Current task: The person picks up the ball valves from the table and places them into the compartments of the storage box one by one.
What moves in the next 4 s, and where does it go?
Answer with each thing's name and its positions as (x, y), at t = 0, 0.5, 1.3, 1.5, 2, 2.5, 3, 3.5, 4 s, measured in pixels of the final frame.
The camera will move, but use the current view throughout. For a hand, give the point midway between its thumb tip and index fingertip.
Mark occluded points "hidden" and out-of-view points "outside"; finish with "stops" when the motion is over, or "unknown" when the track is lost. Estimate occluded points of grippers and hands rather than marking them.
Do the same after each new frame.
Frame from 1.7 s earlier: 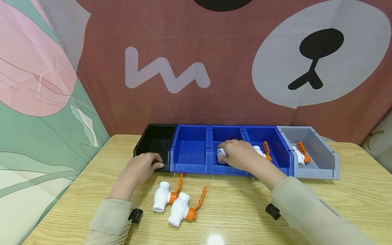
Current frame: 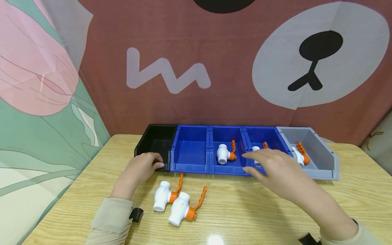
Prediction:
left hand: (164, 166) (165, 166) (164, 166) (165, 166) (164, 165) (163, 162) (163, 154) (176, 160) (182, 179)
right hand: (245, 165) (268, 155) (289, 149) (293, 150) (304, 157) (306, 171) stops

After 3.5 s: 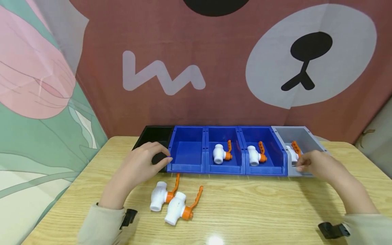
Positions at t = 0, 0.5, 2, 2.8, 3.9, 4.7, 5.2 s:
white ball valve with orange handle: (179, 210) (179, 210) (179, 210) (179, 212) (180, 207) (183, 177) (185, 158)
left hand: (172, 160) (177, 179) (186, 217) (185, 216) (183, 209) (187, 181) (189, 164)

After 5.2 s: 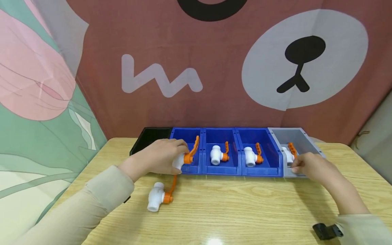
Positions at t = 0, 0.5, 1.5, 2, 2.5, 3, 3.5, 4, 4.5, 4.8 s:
white ball valve with orange handle: (182, 159) (183, 152) (187, 152) stops
left hand: (186, 165) (187, 157) (191, 156) (190, 157) (190, 159) (191, 159) (192, 158) (189, 154) (182, 155) (181, 158)

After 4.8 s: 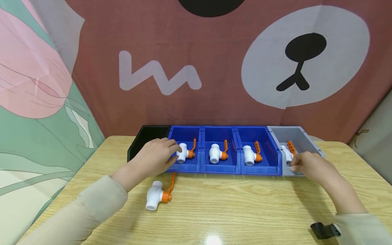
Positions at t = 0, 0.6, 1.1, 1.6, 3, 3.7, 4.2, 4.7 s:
left hand: (180, 156) (177, 171) (173, 186) (171, 195) (166, 200) (161, 206) (159, 206) (155, 198)

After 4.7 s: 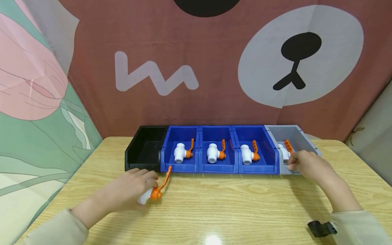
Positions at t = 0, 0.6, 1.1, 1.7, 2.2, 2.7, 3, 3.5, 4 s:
white ball valve with orange handle: (149, 194) (149, 181) (141, 170) (138, 157) (141, 151) (146, 147) (148, 148) (151, 151) (152, 154)
left hand: (153, 198) (153, 186) (146, 175) (144, 161) (146, 154) (150, 152) (153, 153) (155, 155) (156, 157)

